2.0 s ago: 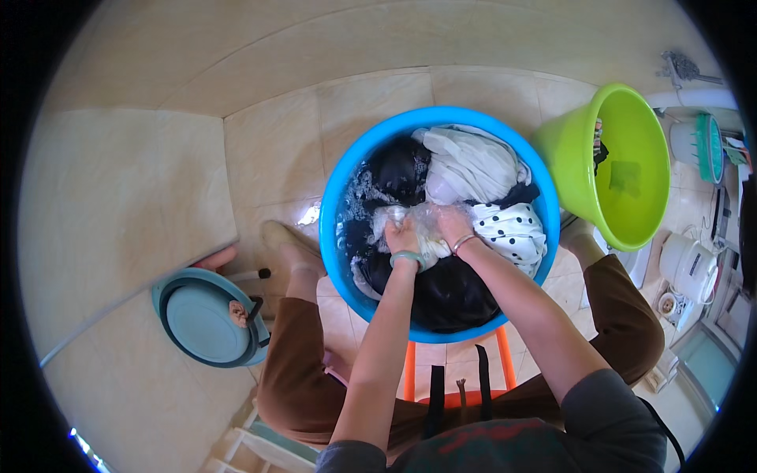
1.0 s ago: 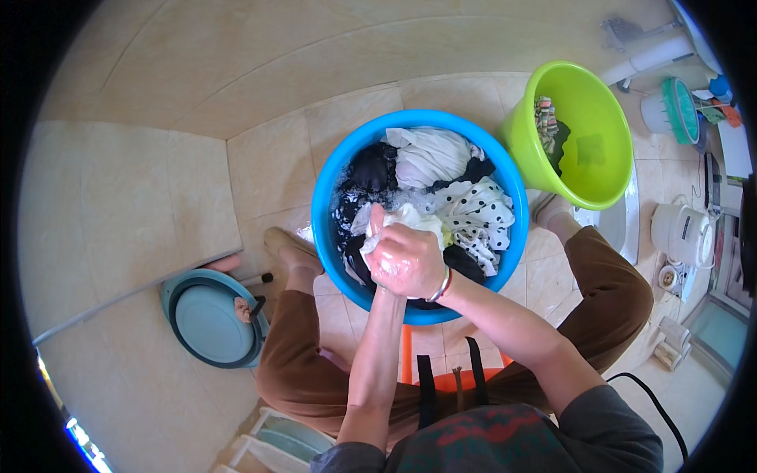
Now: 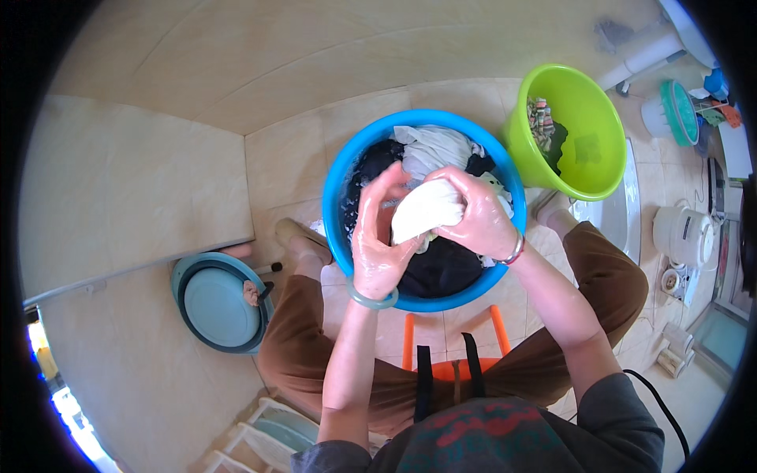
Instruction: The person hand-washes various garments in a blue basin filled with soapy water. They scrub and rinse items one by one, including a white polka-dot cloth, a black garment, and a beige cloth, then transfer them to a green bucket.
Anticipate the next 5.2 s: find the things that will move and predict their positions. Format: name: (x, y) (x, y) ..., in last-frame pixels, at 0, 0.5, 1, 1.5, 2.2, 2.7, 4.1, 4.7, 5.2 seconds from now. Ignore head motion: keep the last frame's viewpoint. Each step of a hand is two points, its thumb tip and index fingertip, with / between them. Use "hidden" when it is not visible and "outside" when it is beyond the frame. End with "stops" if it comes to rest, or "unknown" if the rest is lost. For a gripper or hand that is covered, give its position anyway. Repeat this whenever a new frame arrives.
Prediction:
white garment with pastel print: (426, 210) (412, 199) (406, 209) (413, 206) (426, 201) (432, 256) (457, 225) (449, 232) (442, 226)
left hand: (432, 229)/(399, 169) (387, 218)/(373, 199) (404, 220)/(402, 206) (414, 215)/(407, 211) (414, 221)/(408, 224) (389, 216)/(421, 203) (474, 249)/(415, 209) (423, 233)/(442, 223) (390, 225)/(409, 214)
right hand: (425, 228)/(428, 184) (431, 218)/(422, 171) (421, 224)/(403, 207) (420, 226)/(421, 221) (432, 213)/(429, 193) (469, 322)/(478, 320) (437, 188)/(438, 174) (464, 169)/(444, 165) (455, 181)/(457, 163)

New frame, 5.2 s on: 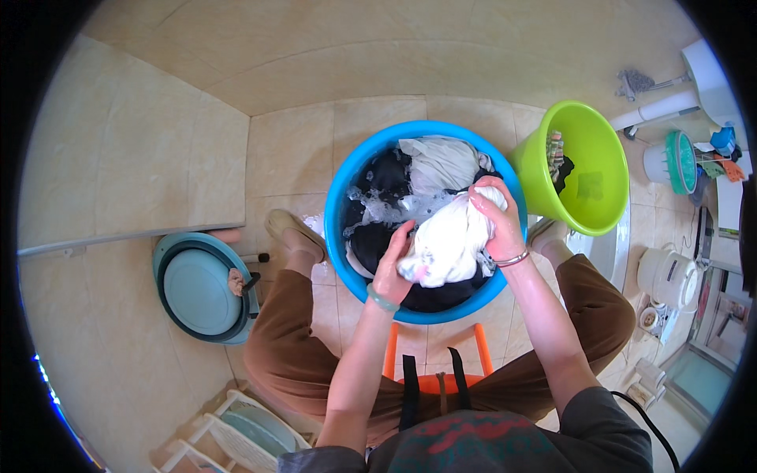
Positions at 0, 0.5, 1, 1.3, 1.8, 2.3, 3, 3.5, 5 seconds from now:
white garment with pastel print: (452, 240) (447, 245) (451, 242) (462, 252) (449, 257) (454, 263) (450, 265) (450, 262) (480, 209)
left hand: (399, 231)/(418, 223) (401, 232)/(411, 224) (448, 241)/(422, 228) (480, 272)/(474, 235) (485, 315)/(503, 302) (490, 321)/(496, 311) (481, 310)/(486, 297) (479, 296)/(485, 285) (440, 177)/(474, 171)
right hand: (475, 198)/(478, 181) (481, 209)/(481, 204) (484, 206)/(478, 211) (465, 194)/(451, 201) (427, 197)/(431, 214) (422, 205)/(431, 223) (412, 220)/(419, 235) (416, 224)/(426, 236) (530, 221)/(535, 195)

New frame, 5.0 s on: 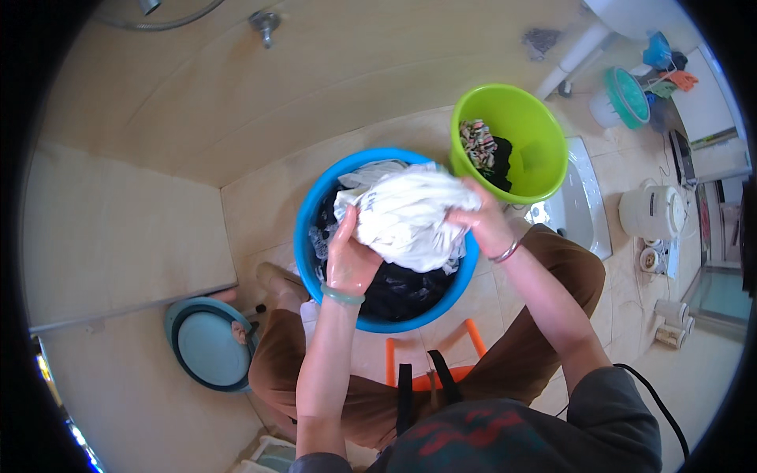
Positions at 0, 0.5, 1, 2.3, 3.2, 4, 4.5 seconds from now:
white garment with pastel print: (409, 216) (515, 147) (497, 162) stops
white cloth with black polka dots: (426, 218) (426, 218) (426, 218) (368, 237) hidden (363, 242) (374, 244)
left hand: (347, 203)/(379, 188) (484, 147)/(480, 149) (405, 240)/(407, 234) (339, 232)/(353, 224) (375, 250)/(372, 251) (350, 243)/(367, 239) (349, 238)/(356, 235)
right hand: (446, 213)/(448, 188) (545, 125)/(551, 118) (452, 189)/(442, 176) (410, 248)/(387, 242) (390, 260)/(393, 255) (337, 282)/(342, 277) (381, 216)/(388, 217)

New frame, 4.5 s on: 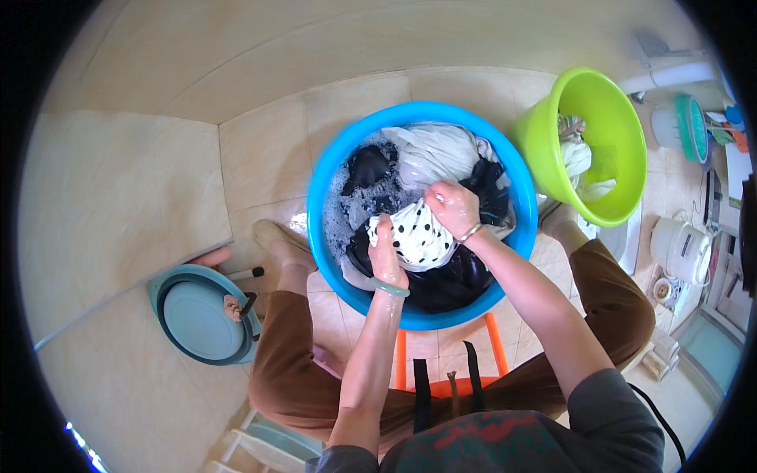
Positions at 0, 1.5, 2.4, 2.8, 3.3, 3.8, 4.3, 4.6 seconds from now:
white cloth with black polka dots: (416, 234) (405, 235) (395, 202) (397, 215) (399, 240) (405, 238) (407, 235) (400, 208)
left hand: (381, 217)/(388, 211) (378, 232)/(402, 228) (392, 218)/(359, 197) (393, 223)/(390, 218) (379, 207)/(406, 211) (381, 218)/(398, 221) (372, 219)/(378, 214) (395, 224)/(377, 206)
right hand: (426, 193)/(433, 196) (367, 291)/(367, 281) (426, 235)/(406, 217) (411, 214)/(404, 208) (402, 310)/(376, 308) (375, 281)/(386, 271) (418, 199)/(425, 196) (428, 234)/(406, 219)

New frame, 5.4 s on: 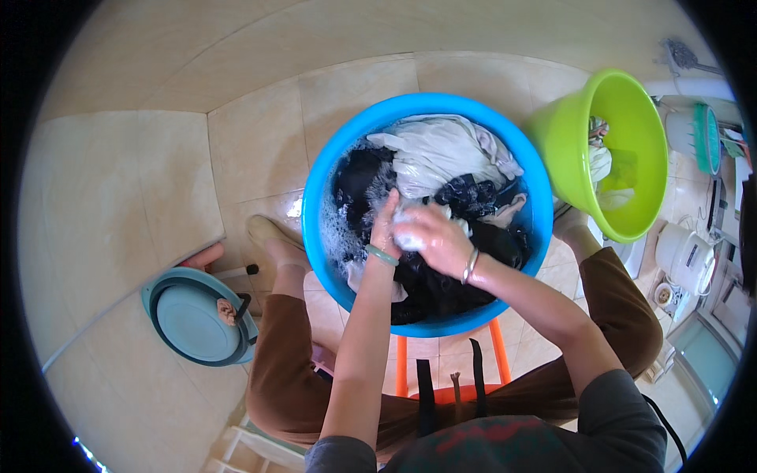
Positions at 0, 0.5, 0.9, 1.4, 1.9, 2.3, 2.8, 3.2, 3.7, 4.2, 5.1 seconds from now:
white cloth with black polka dots: (414, 229) (424, 249) (421, 256) (420, 207) (424, 212) (427, 216) (441, 229) (431, 262) (450, 268) (467, 285) (465, 293)
left hand: (388, 197)/(405, 201) (395, 233)/(416, 230) (389, 226)/(406, 216) (410, 234)/(383, 202) (422, 223)/(416, 216) (416, 218)/(409, 203) (413, 244)/(434, 233) (426, 240)/(448, 236) (421, 252)/(456, 247) (446, 296)/(479, 297) (438, 266)/(475, 255)
right hand: (417, 244)/(402, 236) (391, 313)/(383, 301) (419, 232)/(429, 229) (455, 232)/(433, 221) (435, 222)/(433, 215) (446, 219)/(438, 210) (469, 260)/(472, 242) (452, 321)/(445, 313) (508, 232)/(475, 214) (477, 184)/(470, 178) (505, 252)/(487, 207)

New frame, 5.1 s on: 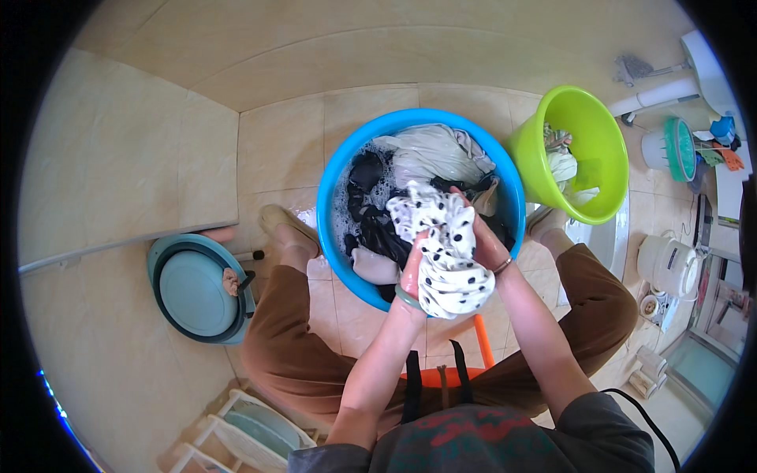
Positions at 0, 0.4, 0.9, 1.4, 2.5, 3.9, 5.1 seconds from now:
white cloth with black polka dots: (445, 252) (454, 262) (454, 261) (456, 265) (465, 274) (444, 225) (498, 301)
left hand: (422, 227)/(451, 218) (448, 237)/(469, 239) (443, 239)/(455, 240) (467, 240)/(471, 234) (478, 252)/(471, 239) (396, 199)/(421, 187) (484, 300)/(499, 293)
right hand: (474, 213)/(461, 188) (443, 206)/(442, 200) (431, 211)/(433, 197) (432, 221)/(422, 184) (423, 220)/(427, 231) (510, 239)/(502, 184) (429, 237)/(407, 233)

